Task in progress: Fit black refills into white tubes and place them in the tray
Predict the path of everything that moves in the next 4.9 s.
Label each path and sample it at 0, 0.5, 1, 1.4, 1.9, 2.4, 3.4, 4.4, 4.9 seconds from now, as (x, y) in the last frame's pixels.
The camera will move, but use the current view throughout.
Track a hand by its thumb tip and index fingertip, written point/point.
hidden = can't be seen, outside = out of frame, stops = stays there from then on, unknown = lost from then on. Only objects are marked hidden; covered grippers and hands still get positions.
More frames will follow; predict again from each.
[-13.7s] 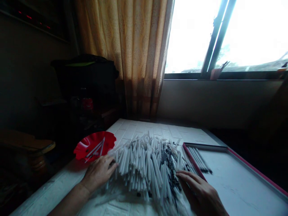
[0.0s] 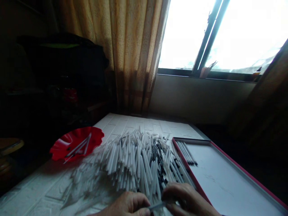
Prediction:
white pen with black end: (157, 206) (160, 198) (156, 200) (158, 199) (163, 181) (154, 183) (151, 195) (199, 148) (192, 151)
translucent pen cap: hidden hidden hidden hidden (139, 162) (138, 170) (142, 191) hidden hidden
left hand: (155, 212)/outside (126, 215)/outside (99, 173)/(104, 173) (98, 166)/(101, 163) (143, 163)/(138, 159) (140, 168)/(137, 165) (143, 189)/(137, 201) (140, 179)/(143, 182) unknown
right hand: (167, 205)/(161, 205) (169, 196)/(168, 206) (163, 200)/(157, 205) (163, 197)/(163, 210) (163, 184)/(163, 193) (158, 189)/(157, 196) (157, 202)/(155, 207) (197, 148)/(197, 150) (191, 148)/(193, 148)

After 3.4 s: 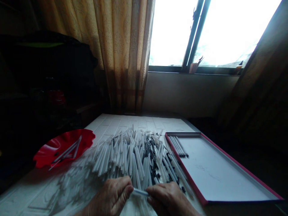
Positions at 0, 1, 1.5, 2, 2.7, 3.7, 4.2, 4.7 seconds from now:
white pen with black end: (141, 192) (190, 140) (184, 144) (184, 145) (188, 151) stops
left hand: (133, 187)/(127, 200) (130, 177)/(134, 180) unknown
right hand: (149, 198)/(147, 203) (187, 141)/(188, 143) (183, 142)/(184, 141) (180, 143)/(181, 142) (152, 155)/(149, 156) (143, 168)/(142, 170) (143, 168)/(141, 171) (142, 199)/(143, 206)

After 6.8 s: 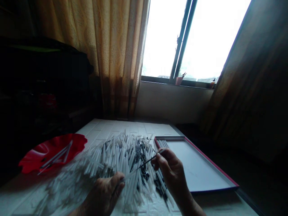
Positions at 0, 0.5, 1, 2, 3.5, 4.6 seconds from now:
thin black refill: (149, 160) (148, 162) (131, 172) hidden hidden hidden
left hand: (121, 184)/(124, 184) (123, 183)/(123, 190) (123, 182)/(125, 190) (123, 184)/(124, 190) (123, 184)/(123, 191) (123, 182)/(124, 187)
right hand: (156, 154)/(156, 158) (154, 156)/(155, 159) (141, 170)/(138, 168) (142, 168)/(141, 167) (138, 172)/(137, 172) (136, 170)/(137, 169)

